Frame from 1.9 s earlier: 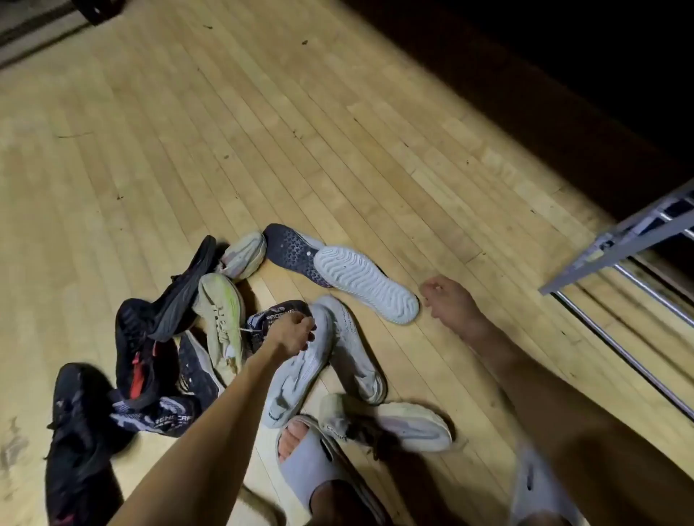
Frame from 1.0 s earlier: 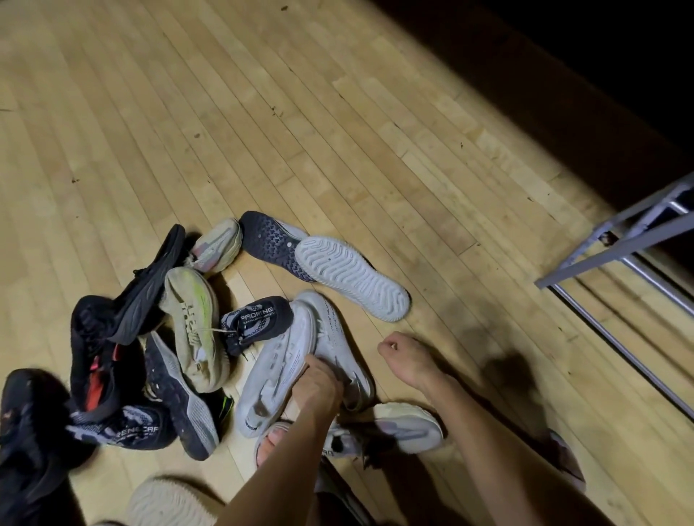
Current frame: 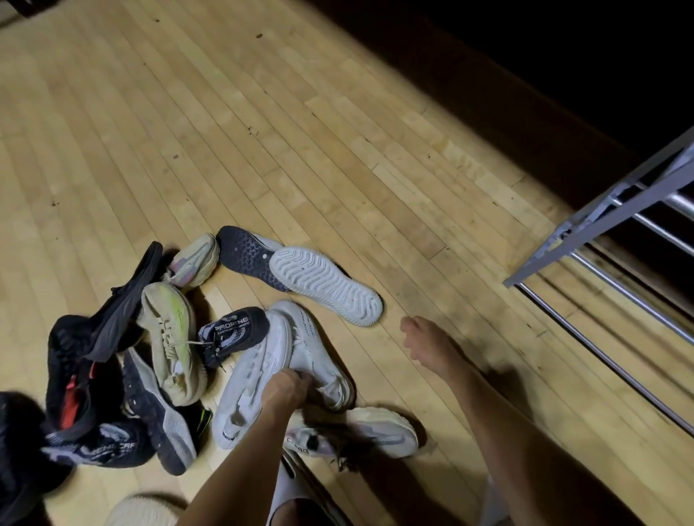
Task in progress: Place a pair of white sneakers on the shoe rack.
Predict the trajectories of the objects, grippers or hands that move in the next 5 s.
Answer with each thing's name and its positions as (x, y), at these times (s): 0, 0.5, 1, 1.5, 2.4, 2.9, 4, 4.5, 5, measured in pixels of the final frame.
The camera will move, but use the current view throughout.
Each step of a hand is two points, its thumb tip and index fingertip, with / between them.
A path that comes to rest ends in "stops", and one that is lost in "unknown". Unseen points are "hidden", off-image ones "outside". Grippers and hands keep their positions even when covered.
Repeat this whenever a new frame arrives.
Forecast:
white sneaker with green accents: (314, 356) (319, 351) (421, 336) (558, 368) (548, 359) (587, 297) (579, 266) (573, 279) (573, 279)
left hand: (309, 373)/(304, 385) (300, 361)/(308, 378) (405, 330)/(390, 358) (545, 375)/(538, 392) (521, 374)/(529, 370) (586, 304)/(586, 321) (564, 251)/(582, 271) (451, 233)/(467, 254) (361, 229)/(377, 247)
right hand: (408, 323)/(405, 338) (415, 316)/(412, 330) (490, 329)/(479, 344) (613, 430)/(600, 448) (604, 381)/(600, 396) (640, 327)/(623, 334) (609, 292)/(604, 287) (549, 325)/(553, 329) (446, 275)/(436, 278)

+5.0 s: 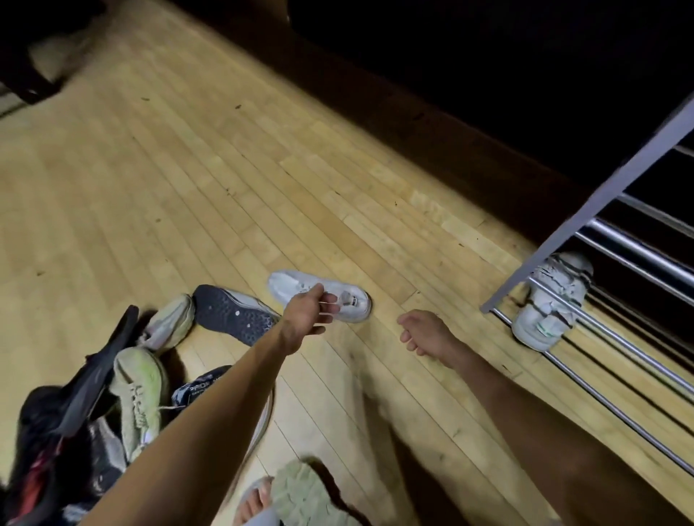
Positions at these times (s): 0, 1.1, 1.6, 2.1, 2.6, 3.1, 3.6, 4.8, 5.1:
white sneaker with green accents and dark sole: (235, 314) (235, 314) (230, 312) (231, 315) (234, 318) (265, 314) (290, 346) (408, 293) (460, 330)
left hand: (319, 285)/(336, 302) (274, 337)/(275, 347) (274, 338)/(279, 315) (258, 324)/(241, 327) (249, 337)/(224, 344) (279, 328)/(270, 334) (265, 354)/(275, 362) (384, 330)/(402, 325) (433, 355)/(457, 355)
right hand: (408, 324)/(398, 327) (357, 336)/(356, 323) (365, 339)/(363, 328) (341, 335)/(339, 331) (325, 342)/(323, 352) (333, 333)/(331, 343) (365, 309)/(356, 321) (438, 312)/(439, 294) (484, 353)/(498, 361)

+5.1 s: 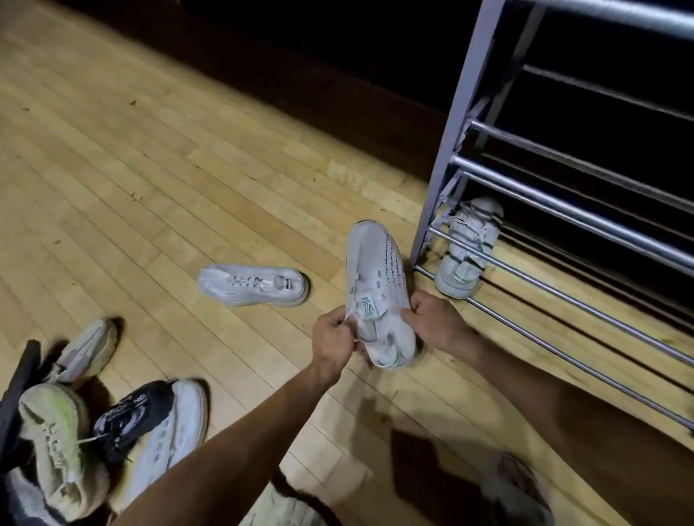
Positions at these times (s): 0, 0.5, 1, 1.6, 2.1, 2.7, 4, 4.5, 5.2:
white sneaker with green accents and dark sole: (378, 293) (441, 318) (488, 293) (517, 270) (523, 265) (511, 268) (489, 279) stops
left hand: (350, 324)/(371, 319) (409, 333)/(426, 340) (463, 312)/(471, 318) (489, 294)/(493, 296) (499, 278)/(507, 282) (492, 280)/(509, 288) (285, 278)/(300, 295) (160, 305)/(181, 325) (175, 349)/(192, 361)
right hand: (400, 311)/(413, 316) (473, 341)/(459, 340) (511, 323)/(496, 316) (532, 297)/(524, 303) (530, 288)/(529, 292) (506, 304)/(508, 297) (370, 275)/(366, 295) (281, 275)/(284, 289) (288, 305)/(279, 283)

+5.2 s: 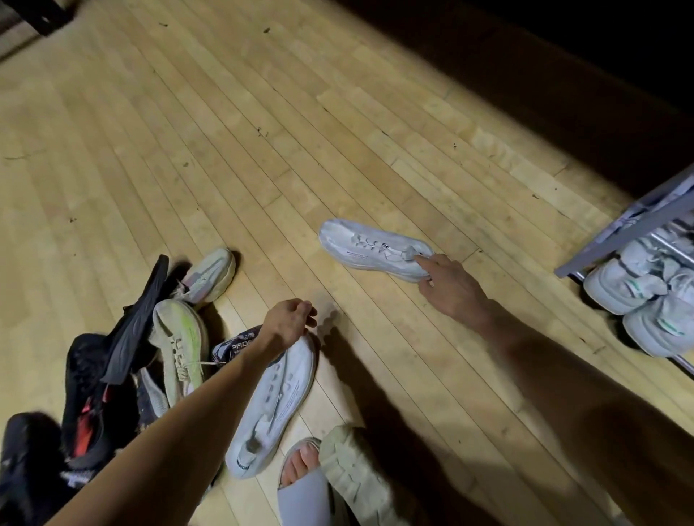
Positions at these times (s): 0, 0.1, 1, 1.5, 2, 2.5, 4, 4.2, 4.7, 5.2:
white sneaker with black heel lettering: (376, 249) (376, 249) (375, 249) (382, 251) (420, 308) (465, 344) outside outside outside outside
left hand: (305, 300)/(316, 315) (310, 300)/(322, 315) (334, 297)/(345, 314) (343, 294)/(355, 309) (423, 322)/(428, 333) (462, 369)/(466, 371) outside outside outside outside
right hand: (425, 282)/(415, 255) (423, 287)/(406, 256) (433, 279)/(421, 256) (438, 256)/(431, 253) (449, 341)/(460, 344) (517, 355)/(527, 373) outside outside outside outside

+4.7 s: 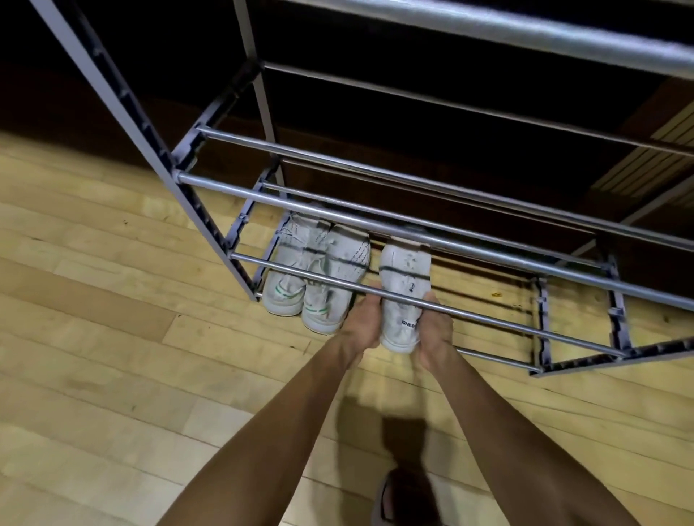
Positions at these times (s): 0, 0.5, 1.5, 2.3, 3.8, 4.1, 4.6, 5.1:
white sneaker with black heel lettering: (403, 290) (432, 296) stops
white sneaker with black heel lettering: outside outside outside outside outside outside (29, 516) (103, 454)
left hand: (376, 281)/(398, 296) (409, 292)/(431, 307) (331, 321)/(347, 342) outside outside outside (41, 492)/outside (119, 420)/(114, 448)
right hand: (425, 295)/(408, 298) (457, 306)/(439, 302) (408, 325)/(399, 348) (76, 419)/(79, 430) (62, 459)/(92, 471) (77, 448)/(107, 458) (126, 413)/(142, 430) (191, 387)/(199, 402)

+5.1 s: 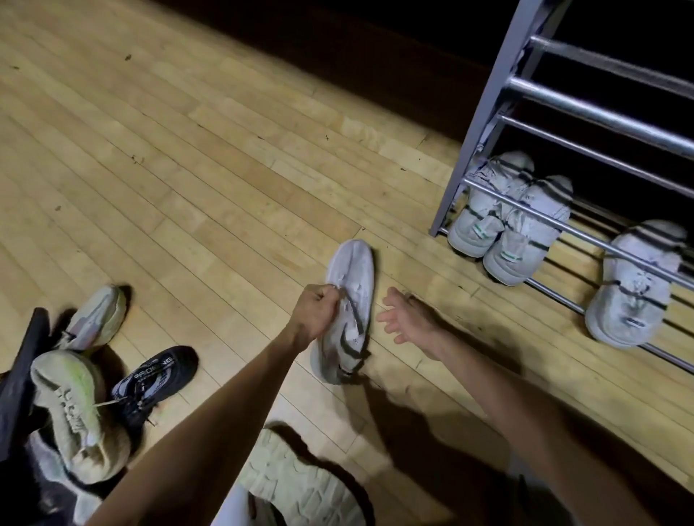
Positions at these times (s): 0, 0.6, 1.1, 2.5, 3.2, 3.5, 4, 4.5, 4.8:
white sneaker with black heel lettering: (344, 311) (346, 317) (422, 308) outside outside outside outside stops
left hand: (336, 294)/(332, 313) (344, 336)/(336, 332) (406, 332)/(406, 319) outside outside outside outside/(691, 317) (470, 258)/(480, 280) (349, 258)/(368, 279)
right hand: (390, 288)/(382, 304) (379, 309)/(366, 324) (445, 310)/(448, 310) outside outside outside outside (601, 278)/(580, 282) (480, 266)/(460, 280)

